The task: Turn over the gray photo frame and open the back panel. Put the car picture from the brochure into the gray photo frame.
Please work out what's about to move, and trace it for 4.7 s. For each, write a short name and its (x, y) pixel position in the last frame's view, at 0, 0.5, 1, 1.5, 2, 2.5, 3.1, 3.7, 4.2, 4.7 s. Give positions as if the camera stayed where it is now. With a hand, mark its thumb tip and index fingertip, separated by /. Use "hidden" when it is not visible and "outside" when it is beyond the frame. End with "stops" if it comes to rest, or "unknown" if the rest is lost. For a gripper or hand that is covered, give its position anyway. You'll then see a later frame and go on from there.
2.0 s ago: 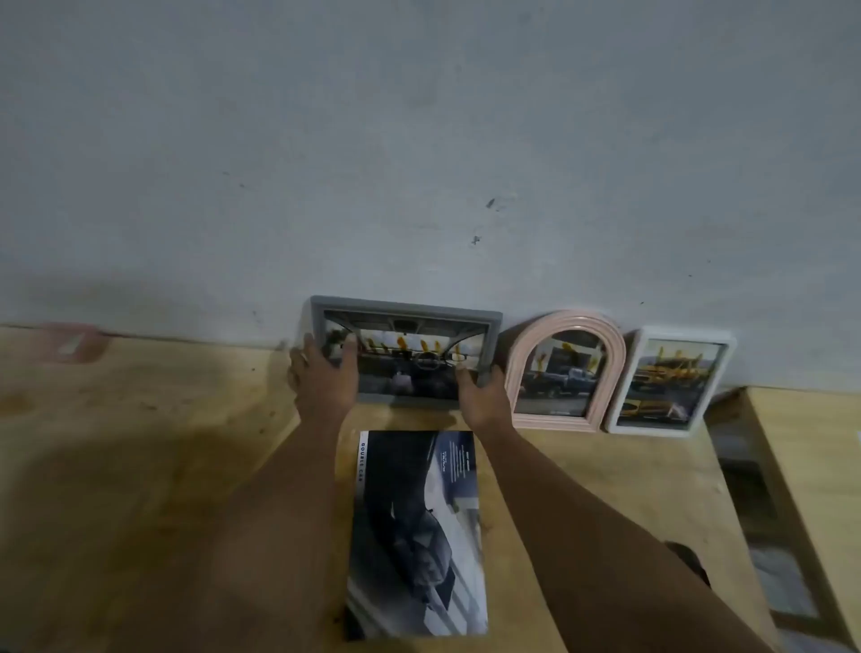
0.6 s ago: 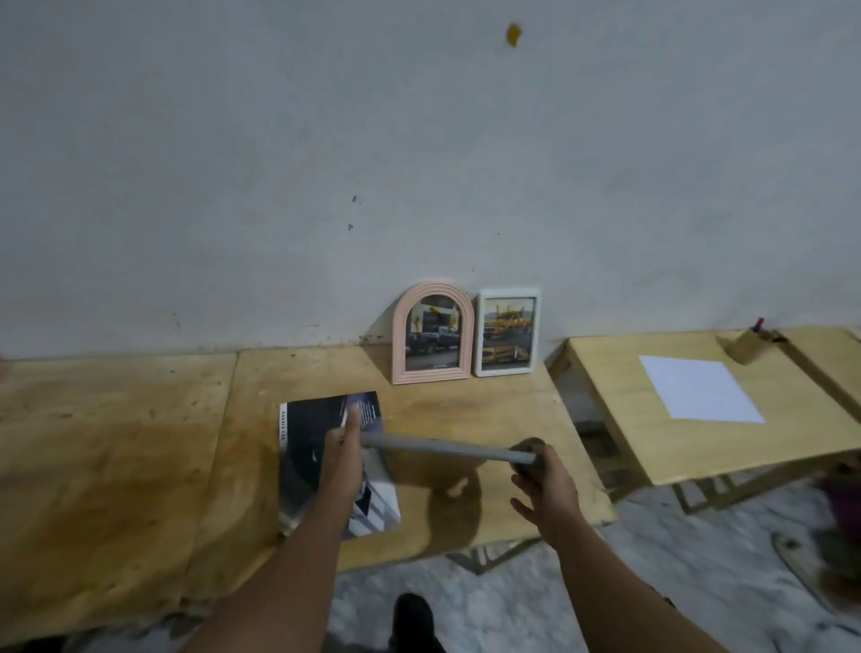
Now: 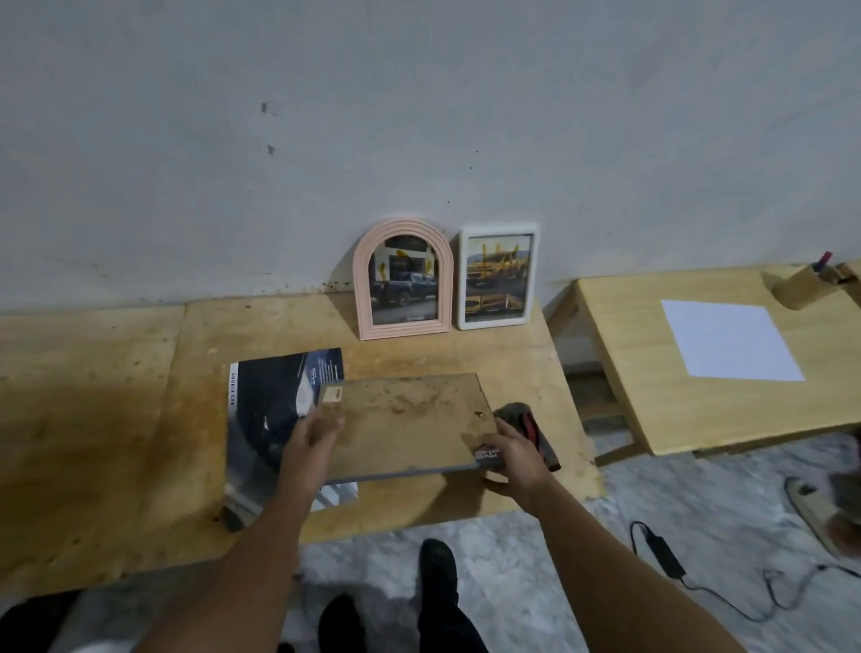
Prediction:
gray photo frame: (406, 431) (421, 425) (424, 426) stops
brown back panel: (406, 424) (423, 422) (426, 423) (428, 421) (427, 419) (431, 426) (450, 409) (301, 414) (247, 367) (242, 330)
left hand: (340, 417)/(329, 411) (372, 424)/(351, 413) (384, 427)/(359, 422) (391, 430)/(353, 422) (397, 430)/(355, 418) (401, 435)/(356, 417) (370, 415)/(368, 418) (209, 456)/(214, 455) (162, 379)/(174, 395) (174, 321)/(176, 320)
right hand: (478, 443)/(477, 421) (483, 441)/(486, 430) (499, 441)/(502, 445) (518, 433)/(515, 430) (509, 425)/(512, 426) (512, 437)/(515, 437) (543, 414)/(527, 401) (395, 391)/(382, 372) (335, 369)/(337, 350) (312, 338)/(313, 327)

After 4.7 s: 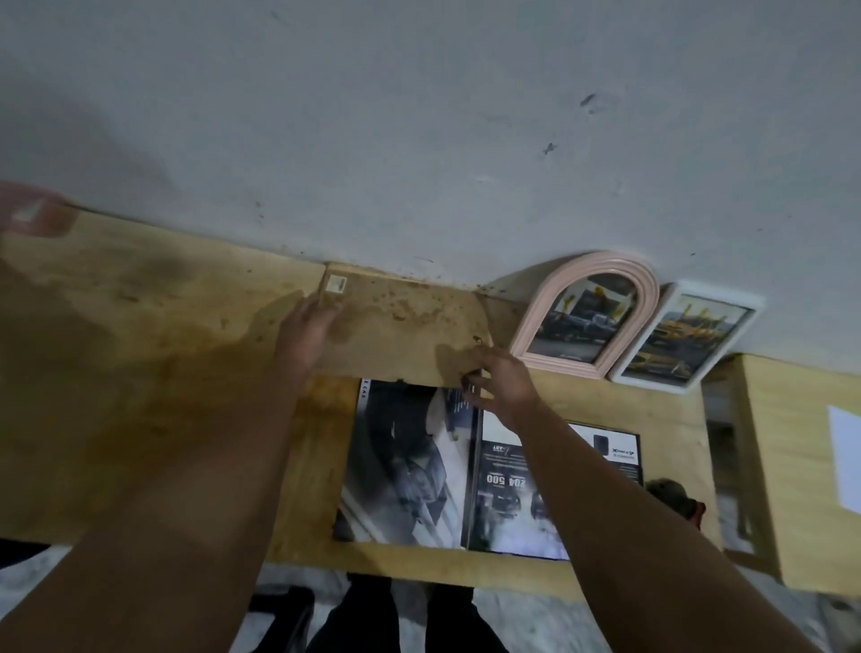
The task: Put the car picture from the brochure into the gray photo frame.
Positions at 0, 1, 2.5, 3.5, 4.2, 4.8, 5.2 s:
dark car page with white strip: (549, 487) (538, 482) (545, 483) (551, 482) (557, 487) (570, 491) (589, 476)
left hand: (341, 303)/(333, 295) (525, 486)/(514, 485) (527, 498)/(501, 465) (524, 491)/(504, 461) (529, 492)/(502, 464) (528, 501)/(508, 465) (530, 458)/(522, 465)
right hand: (476, 361)/(476, 346) (622, 505)/(646, 473) (612, 508)/(644, 470) (609, 509)/(637, 472) (620, 510)/(635, 482) (645, 499)/(662, 469) (677, 470)/(654, 457)

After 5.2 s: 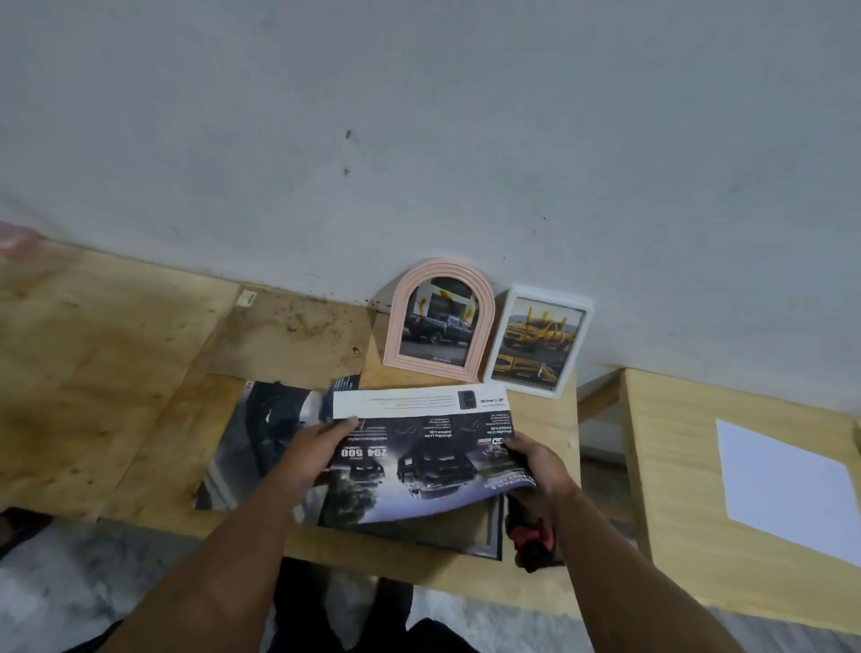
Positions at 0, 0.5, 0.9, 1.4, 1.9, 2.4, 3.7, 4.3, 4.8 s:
dark car page with white strip: (425, 452) (259, 412) (174, 419) (173, 417) (168, 419) stops
gray car picture page: (265, 439) (265, 439) (265, 439) (265, 439) (265, 439) (265, 439) (274, 403) (327, 363) (408, 431)
left hand: (356, 424)/(357, 436) (169, 426)/(160, 419) (85, 487)/(77, 471) (121, 450)/(122, 438) (190, 457)/(167, 406) (188, 455)/(150, 410) (189, 390)/(189, 434) (299, 369)/(308, 357) (347, 400)/(349, 384)
right hand: (502, 446)/(489, 437) (351, 377)/(357, 377) (268, 373)/(266, 366) (274, 403)/(281, 377) (284, 432)/(327, 378) (281, 434)/(325, 378) (319, 383)/(329, 381) (390, 372)/(373, 394) (467, 462)/(462, 467)

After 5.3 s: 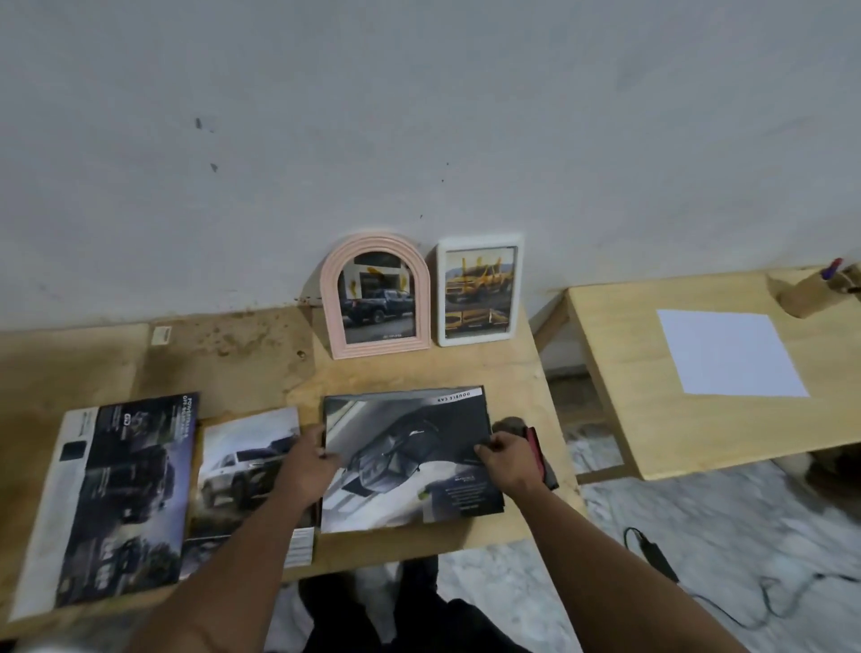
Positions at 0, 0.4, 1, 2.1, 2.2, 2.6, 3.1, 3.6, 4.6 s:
brown back panel: (226, 359) (226, 359) (226, 359) (226, 359) (226, 359) (216, 363) (209, 353) (234, 322) (412, 453)
left hand: (340, 457)/(327, 428) (347, 450)/(328, 418) (358, 470)/(346, 434) (212, 410)/(203, 393) (181, 396)/(172, 386) (153, 376)/(142, 375) (144, 375)/(141, 374) (150, 371)/(149, 367) (350, 432)/(337, 433)
right hand: (478, 449)/(480, 448) (477, 444)/(487, 414) (458, 463)/(460, 433) (321, 395)/(333, 378) (305, 382)/(320, 367) (279, 360)/(313, 352) (270, 352)/(272, 335) (296, 309)/(295, 294) (496, 448)/(506, 430)

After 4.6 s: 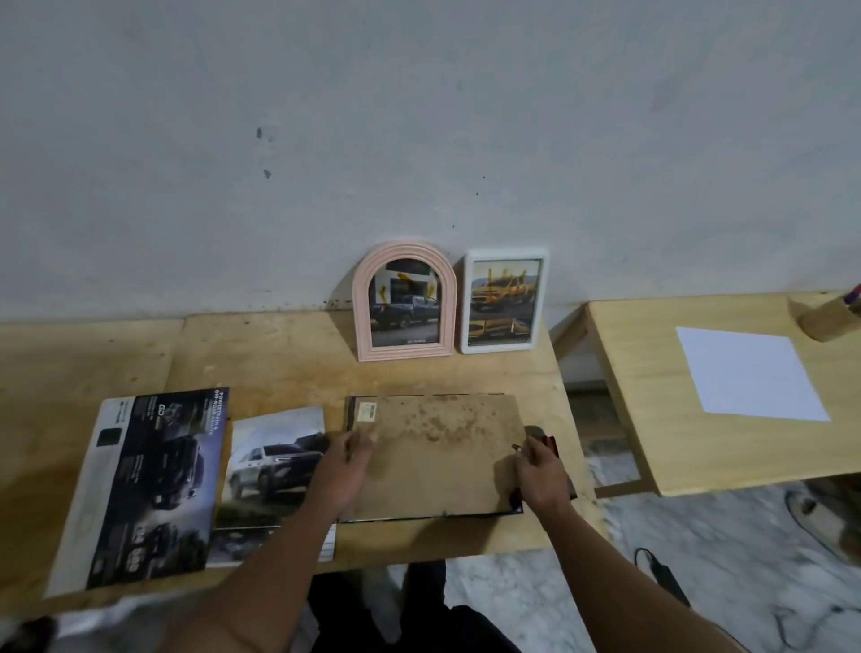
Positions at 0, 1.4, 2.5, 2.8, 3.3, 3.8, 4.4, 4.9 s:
left hand: (375, 431)/(360, 432) (368, 471)/(348, 434) (381, 515)/(349, 440) (378, 515)/(346, 456) (368, 514)/(344, 448) (376, 459)/(357, 384) (382, 528)/(340, 438) (374, 518)/(334, 440)
right hand: (517, 455)/(526, 438) (488, 475)/(506, 435) (476, 507)/(478, 419) (476, 509)/(479, 423) (472, 506)/(475, 425) (465, 463)/(475, 388) (472, 511)/(467, 414) (478, 499)/(463, 416)

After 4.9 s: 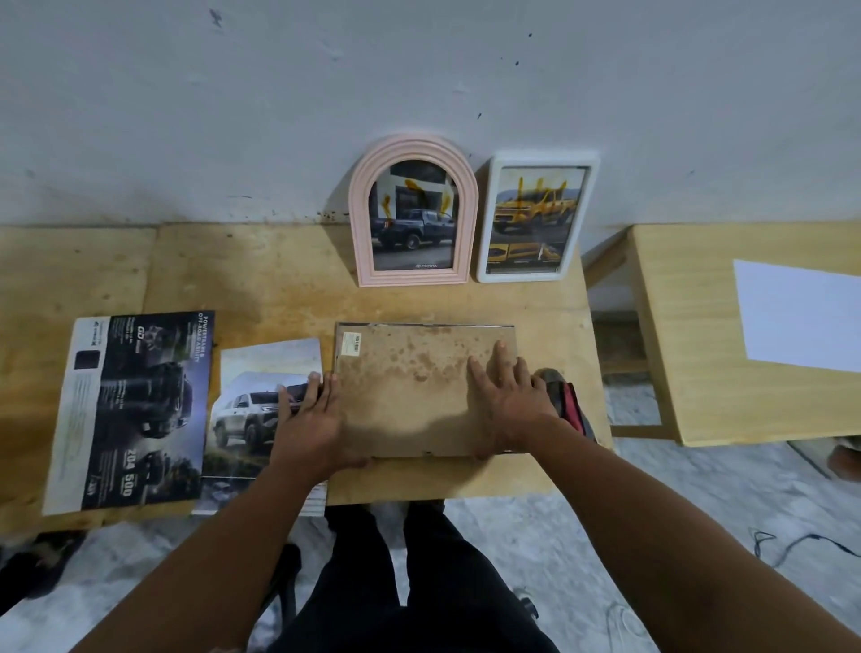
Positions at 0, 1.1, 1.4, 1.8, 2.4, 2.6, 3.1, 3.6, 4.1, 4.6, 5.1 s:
gray photo frame: (425, 389) (425, 389) (425, 389) (425, 389) (425, 389) (425, 389) (425, 389) (425, 389) (427, 385) (436, 370) (442, 344)
brown back panel: (425, 390) (424, 385) (424, 386) (424, 384) (422, 384) (422, 382) (424, 383) (426, 384) (426, 384) (437, 368) hidden
gray car picture page: hidden hidden hidden hidden hidden hidden hidden hidden (504, 436) (529, 411) (443, 343)
left hand: (375, 457)/(332, 374) (360, 420)/(337, 366) (364, 426)/(360, 355) (365, 426)/(365, 349) (409, 396)/(399, 338) (416, 400)/(399, 338) (410, 420)/(399, 350) (413, 424)/(398, 354) (369, 392)/(347, 362) (363, 344)/(359, 348) (334, 338)/(340, 346)
right hand: (486, 442)/(475, 355) (475, 450)/(473, 358) (473, 446)/(472, 357) (470, 439)/(472, 358) (420, 398)/(438, 342) (420, 401)/(440, 341) (458, 424)/(474, 358) (464, 428)/(475, 359) (494, 377)/(508, 365) (531, 361)/(531, 347) (541, 351)/(563, 376)

